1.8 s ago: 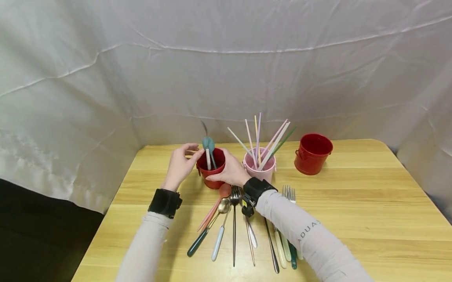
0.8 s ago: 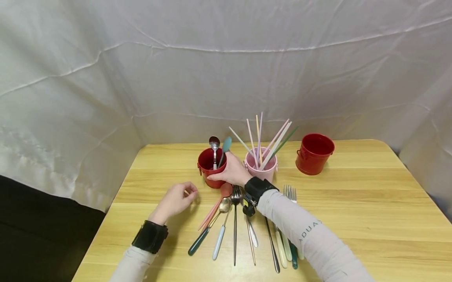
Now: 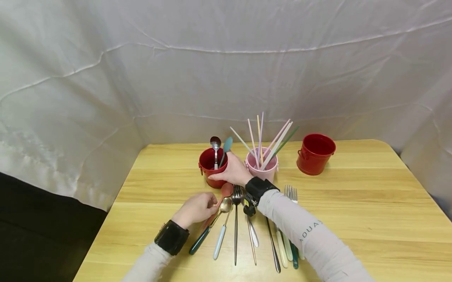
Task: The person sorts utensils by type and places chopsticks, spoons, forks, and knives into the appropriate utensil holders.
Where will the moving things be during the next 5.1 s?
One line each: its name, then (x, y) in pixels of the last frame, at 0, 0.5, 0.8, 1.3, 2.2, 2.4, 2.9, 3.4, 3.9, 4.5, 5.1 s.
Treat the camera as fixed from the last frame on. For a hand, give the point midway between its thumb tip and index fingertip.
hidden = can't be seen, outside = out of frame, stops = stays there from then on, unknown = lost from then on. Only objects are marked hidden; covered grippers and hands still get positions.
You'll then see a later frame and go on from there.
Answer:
orange plastic spoon: (217, 206) (217, 203) (211, 206) (195, 213) (182, 188) (186, 176) (198, 144) (206, 139) (222, 150) stops
left hand: (218, 206) (218, 207) (212, 209) (197, 217) (187, 190) (190, 176) (202, 145) (208, 136) (206, 149) (198, 164) (203, 193)

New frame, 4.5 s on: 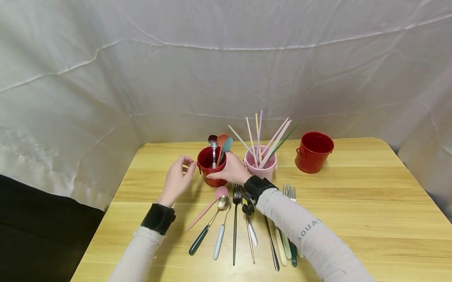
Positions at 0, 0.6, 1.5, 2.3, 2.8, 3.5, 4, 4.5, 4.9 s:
pink plastic spoon: (208, 208) (208, 208) (210, 205) (209, 204) (202, 203) (192, 198) (180, 196) (173, 176) (178, 157)
left hand: (196, 163) (201, 192) (213, 207) (212, 205) (205, 204) (197, 199) (185, 195) (179, 175) (184, 154)

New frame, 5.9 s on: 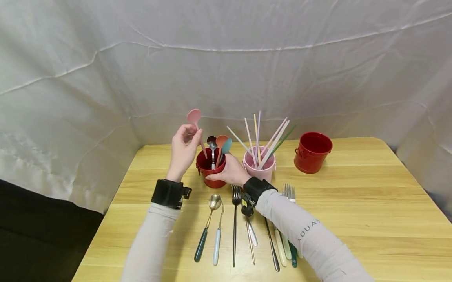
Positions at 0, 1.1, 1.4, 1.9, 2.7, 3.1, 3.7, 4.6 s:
pink plastic spoon: (200, 135) (212, 152) stops
gold spoon with dark green handle: (206, 227) (206, 227) (206, 227) (206, 227) (206, 227) (207, 228) (201, 226) (186, 209)
left hand: (202, 131) (192, 168) (196, 183) (202, 207) (212, 222) (211, 223) (208, 221) (190, 204)

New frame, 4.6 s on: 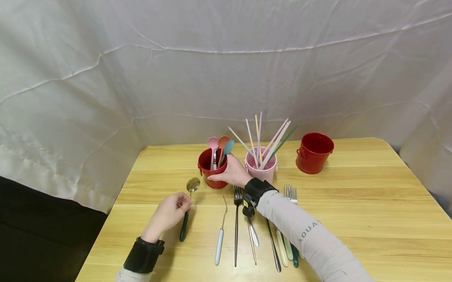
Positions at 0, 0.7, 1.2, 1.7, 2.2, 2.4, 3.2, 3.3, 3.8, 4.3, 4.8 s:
gold spoon with dark green handle: (188, 209) (181, 171) (186, 140) (196, 136) (205, 147) (208, 151) stops
left hand: (192, 204) (184, 167) (189, 137) (198, 131) (204, 138) (199, 143) (198, 174) (200, 180) (212, 210) (221, 221) (224, 224)

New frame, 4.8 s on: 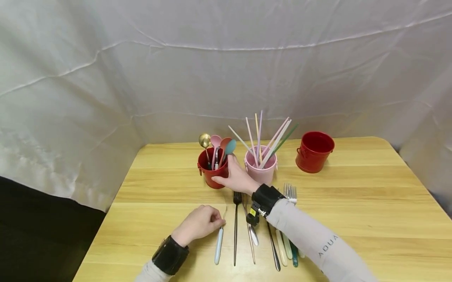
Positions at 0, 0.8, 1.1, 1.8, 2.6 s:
fork with light blue handle: (222, 229) (221, 228) (220, 228) (230, 217) (273, 163)
left hand: (224, 223) (224, 222) (223, 222) (232, 212) (277, 164)
right hand: (218, 163) (270, 185) (284, 191) (309, 189) (320, 150)

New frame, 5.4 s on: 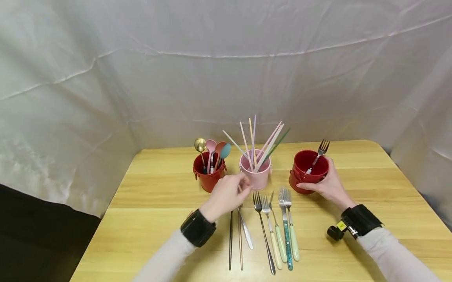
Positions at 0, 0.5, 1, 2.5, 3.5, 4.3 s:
slim black fork: (231, 229) (231, 229) (231, 227) (222, 226) (218, 224) (231, 204)
left hand: (252, 188) (232, 223) (232, 225) (225, 225) (222, 221) (235, 203)

